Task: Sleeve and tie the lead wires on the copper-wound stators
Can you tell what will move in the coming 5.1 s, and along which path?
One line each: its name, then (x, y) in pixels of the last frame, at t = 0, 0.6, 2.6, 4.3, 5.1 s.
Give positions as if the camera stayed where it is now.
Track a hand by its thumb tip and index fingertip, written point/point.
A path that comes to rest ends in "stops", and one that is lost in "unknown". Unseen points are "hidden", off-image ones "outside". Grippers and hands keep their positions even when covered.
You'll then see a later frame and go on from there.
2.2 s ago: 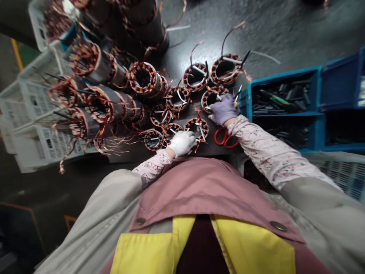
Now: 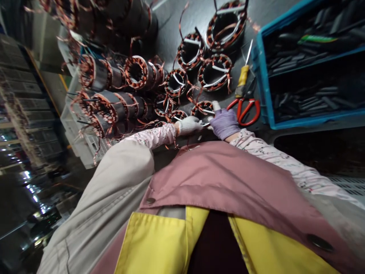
left hand: (200, 127)/(198, 128) (199, 126)/(198, 128) (221, 48)/(215, 39) (172, 127)/(177, 134) (169, 123)/(173, 129)

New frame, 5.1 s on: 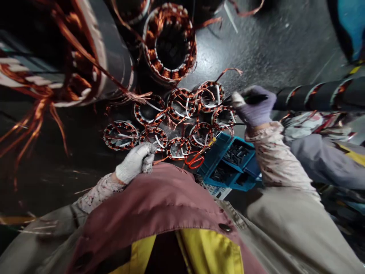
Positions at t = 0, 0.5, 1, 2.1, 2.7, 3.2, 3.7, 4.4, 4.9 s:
bunch of black insulating sleeves: (254, 98) (246, 91) hidden (223, 130) (194, 143) (171, 133) (187, 130) hidden hidden
left hand: (155, 146)/(152, 153) (147, 148)/(145, 155) (140, 154)/(141, 161) (149, 154)/(149, 161) (139, 156)/(141, 164) (136, 162)/(138, 168) (134, 160)/(136, 165) (126, 164)/(128, 171) (122, 165)/(125, 172)
right hand: (231, 97)/(236, 102) (217, 93)/(221, 96) unknown

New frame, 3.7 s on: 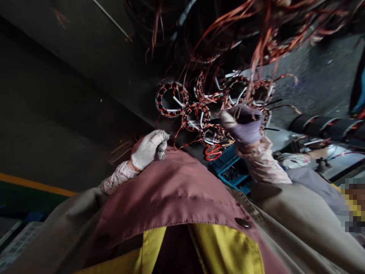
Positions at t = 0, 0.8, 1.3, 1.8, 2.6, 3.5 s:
copper-wound stator: (172, 99) (172, 99) (172, 99) (172, 99) (172, 99) (159, 95)
bunch of black insulating sleeves: (244, 116) hidden hidden hidden (194, 136) (256, 163)
left hand: (168, 134)/(166, 141) (158, 135)/(156, 145) (149, 137)/(149, 146) (147, 136)/(148, 146) (164, 157)/(165, 146) (174, 126)/(168, 111)

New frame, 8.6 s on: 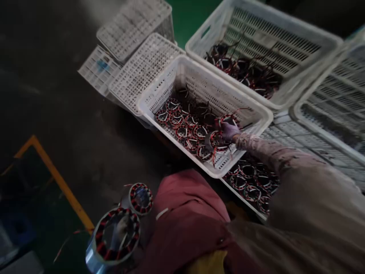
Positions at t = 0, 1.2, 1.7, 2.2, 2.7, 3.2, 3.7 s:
copper-wound stator: (216, 142) (212, 151) hidden hidden hidden hidden hidden
copper-wound stator: (229, 123) (226, 139) hidden hidden hidden hidden hidden
right hand: (218, 137)/(220, 129) (236, 244)/(235, 244) (215, 268)/(212, 264) outside unknown

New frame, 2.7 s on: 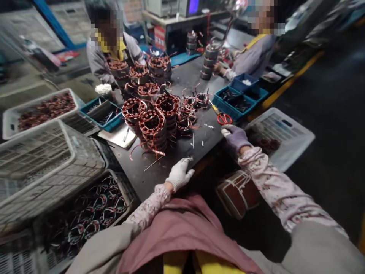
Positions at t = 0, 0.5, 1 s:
copper-wound stator: hidden (183, 121) (187, 129)
copper-wound stator: hidden (189, 109) (205, 125)
copper-wound stator: hidden (192, 100) (201, 109)
left hand: (191, 170)/(191, 160) (198, 114)/(193, 108) (206, 136)/(207, 130)
right hand: (220, 130)/(218, 128) (192, 97)/(200, 99) (200, 107)/(199, 102)

